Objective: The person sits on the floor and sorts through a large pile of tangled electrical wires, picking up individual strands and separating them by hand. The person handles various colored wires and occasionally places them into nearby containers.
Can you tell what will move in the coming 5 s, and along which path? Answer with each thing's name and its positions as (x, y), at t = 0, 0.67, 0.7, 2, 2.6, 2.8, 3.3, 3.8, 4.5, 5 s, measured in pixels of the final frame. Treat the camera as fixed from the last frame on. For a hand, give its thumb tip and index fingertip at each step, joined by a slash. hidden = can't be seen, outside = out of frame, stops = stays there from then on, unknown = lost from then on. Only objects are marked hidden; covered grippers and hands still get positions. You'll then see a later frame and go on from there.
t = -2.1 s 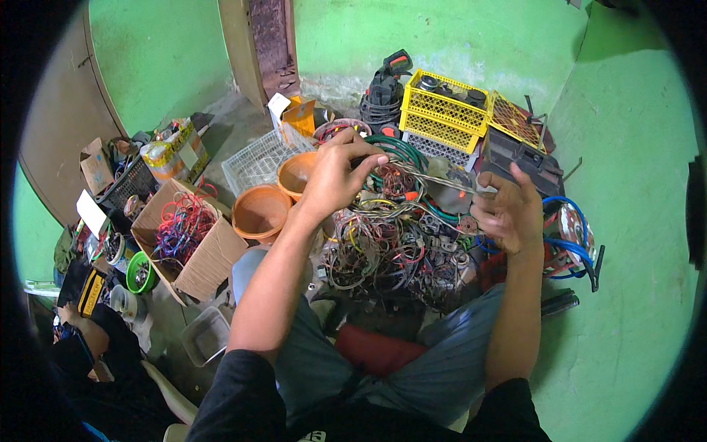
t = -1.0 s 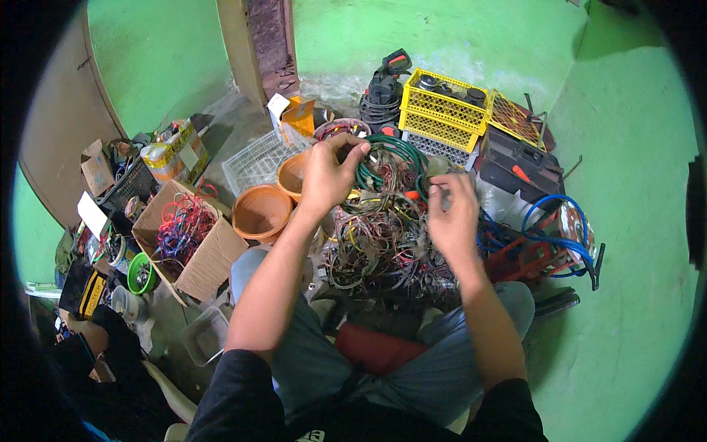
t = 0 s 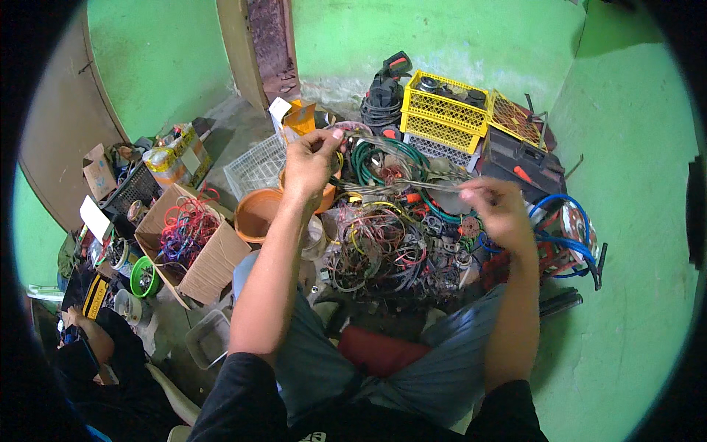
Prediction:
bundle of gray-brown wires: (389, 172) (362, 170) (363, 170) (363, 151) (367, 174) (370, 155) (361, 166) (377, 177) (367, 150) (344, 160)
left hand: (341, 128)/(342, 145) (331, 128)/(338, 137) (333, 127)/(339, 137) (297, 115)/(304, 127) (337, 127)/(342, 141) (324, 122)/(330, 134) (321, 124)/(329, 135) (349, 134)/(356, 146) (298, 118)/(306, 131) (296, 117)/(304, 126)
right hand: (469, 193)/(466, 189) (527, 174)/(526, 170) (513, 173)/(512, 168) (569, 176)/(560, 176) (393, 212)/(392, 218) (484, 175)/(474, 186) (557, 184)/(559, 181) (400, 210)/(404, 188) (594, 187)/(585, 182) (518, 179)/(519, 177)

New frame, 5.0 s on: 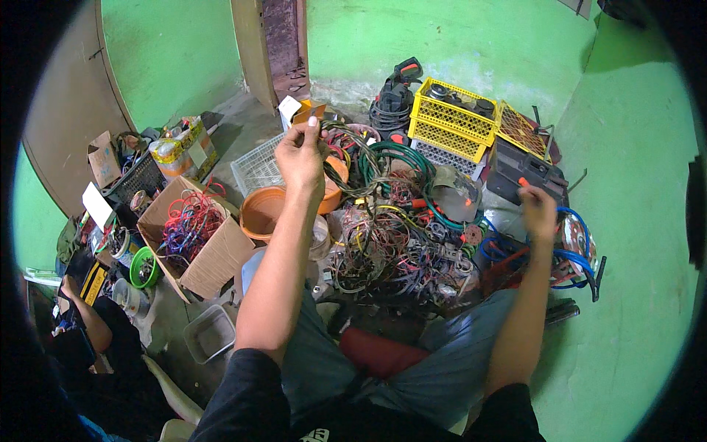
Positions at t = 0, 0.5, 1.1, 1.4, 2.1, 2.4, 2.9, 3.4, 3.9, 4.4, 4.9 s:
bundle of gray-brown wires: (353, 164) (372, 178) (366, 146) (309, 146) (372, 176) (379, 162) (312, 155) (378, 184) (368, 149) (330, 159) (357, 170)
left hand: (309, 119)/(316, 128) (343, 127)/(348, 140) (299, 119)/(307, 124) (256, 117)/(264, 119) (334, 127)/(342, 135) (321, 127)/(328, 133) (261, 121)/(269, 125) (344, 132)/(350, 139) (301, 119)/(308, 125) (283, 118)/(290, 123) (321, 126)/(327, 128)
right hand: (520, 189)/(521, 187) (392, 215)/(389, 222) (582, 166)/(571, 167) (627, 200)/(619, 200) (395, 215)/(397, 214) (479, 170)/(470, 183) (580, 193)/(570, 192) (398, 219)/(407, 196) (509, 166)/(497, 171) (570, 189)/(561, 189) (463, 188)/(468, 173)

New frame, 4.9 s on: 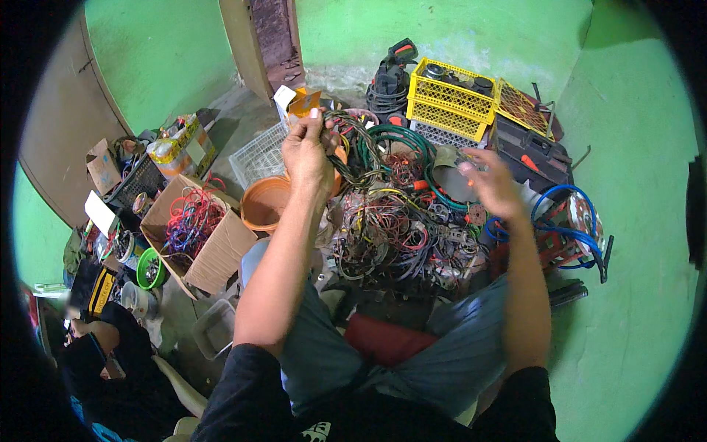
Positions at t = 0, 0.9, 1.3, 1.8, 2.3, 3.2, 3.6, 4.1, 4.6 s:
bundle of gray-brown wires: (353, 152) (356, 151) (339, 148) (402, 189) (406, 205) (399, 183) (400, 197) (398, 187) (403, 197)
left hand: (314, 110)/(320, 112) (309, 110)/(318, 114) (292, 108)/(301, 112) (380, 133)/(385, 138) (419, 184)/(417, 169) (390, 148)/(386, 154) (399, 178)/(404, 168) (391, 172)/(398, 162) (394, 159)/(401, 159)
right hand: (465, 167)/(470, 151) (573, 160)/(560, 160) (548, 173)/(543, 179) (416, 174)/(409, 157) (418, 186)/(414, 178) (418, 184)/(421, 185) (422, 185)/(421, 179) (451, 169)/(450, 160) (431, 183)/(434, 179)

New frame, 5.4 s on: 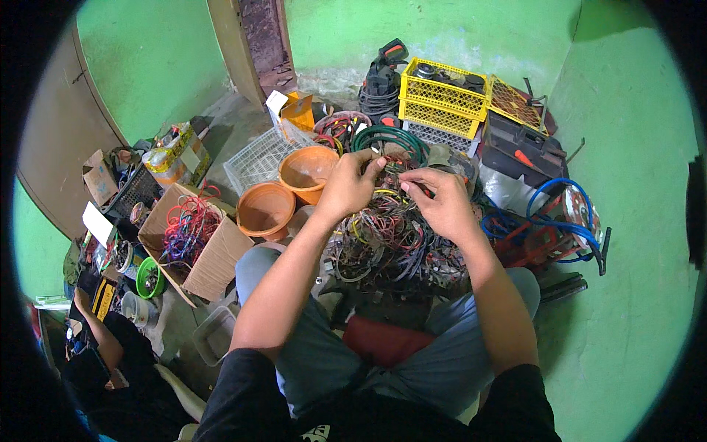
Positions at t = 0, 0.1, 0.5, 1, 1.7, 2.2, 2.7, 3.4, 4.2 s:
bundle of gray-brown wires: (384, 197) (383, 197) (385, 196) (402, 193) (397, 167) (376, 163) (370, 163) (351, 146) (376, 167)
left hand: (381, 160)/(379, 166) (380, 157)/(381, 167) (387, 166)/(385, 167) (386, 162)/(385, 156) (351, 139)/(351, 131) (352, 137)/(350, 130) (352, 136)/(349, 133) (308, 122)/(319, 129) (341, 129)/(342, 130)
right hand: (406, 185)/(404, 177) (404, 186)/(405, 176) (400, 187)/(406, 181) (464, 166)/(457, 170) (488, 148)/(481, 167) (400, 192)/(403, 165) (384, 199)/(377, 181) (536, 148)/(528, 142) (391, 194)/(395, 191)

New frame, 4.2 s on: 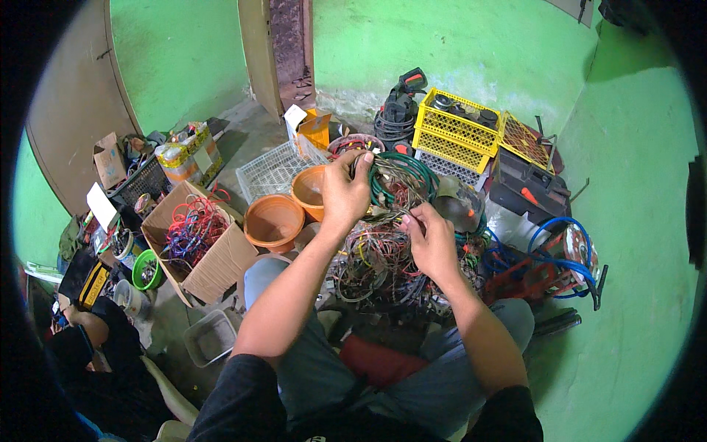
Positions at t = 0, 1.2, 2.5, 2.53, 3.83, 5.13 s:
bundle of gray-brown wires: (395, 193) (373, 179) (392, 188) (393, 188) (368, 168) (367, 172)
left hand: (367, 154)/(367, 155) (339, 139)/(339, 141) (362, 150)/(361, 151) (364, 151)/(363, 153) (314, 135)/(320, 139) (322, 144)/(327, 150)
right hand: (406, 221)/(409, 218) (476, 196)/(491, 175) (484, 195)/(486, 189) (460, 201)/(463, 195) (594, 203)/(594, 206) (534, 184)/(534, 180)

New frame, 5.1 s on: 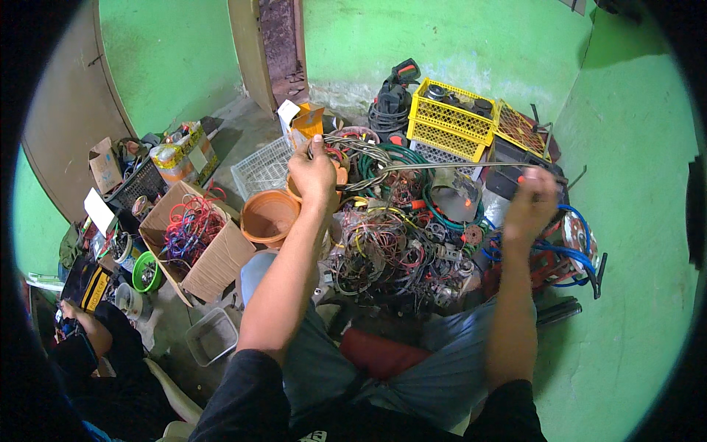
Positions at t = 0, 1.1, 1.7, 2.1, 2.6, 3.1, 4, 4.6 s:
bundle of gray-brown wires: (362, 164) (387, 181) (366, 175) (386, 186) (357, 160) (368, 174) (337, 156) (397, 177)
left hand: (316, 137)/(322, 143) (344, 149)/(349, 155) (319, 137)/(324, 143) (350, 150)/(358, 156) (303, 133)/(310, 139) (327, 138)/(332, 142) (284, 135)/(294, 139) (351, 142)/(356, 146)
right hand: (533, 173)/(533, 169) (432, 198)/(430, 198) (560, 187)/(570, 181) (387, 217)/(402, 219) (568, 175)/(553, 180) (472, 186)/(479, 177) (581, 203)/(577, 201) (403, 208)/(409, 214)

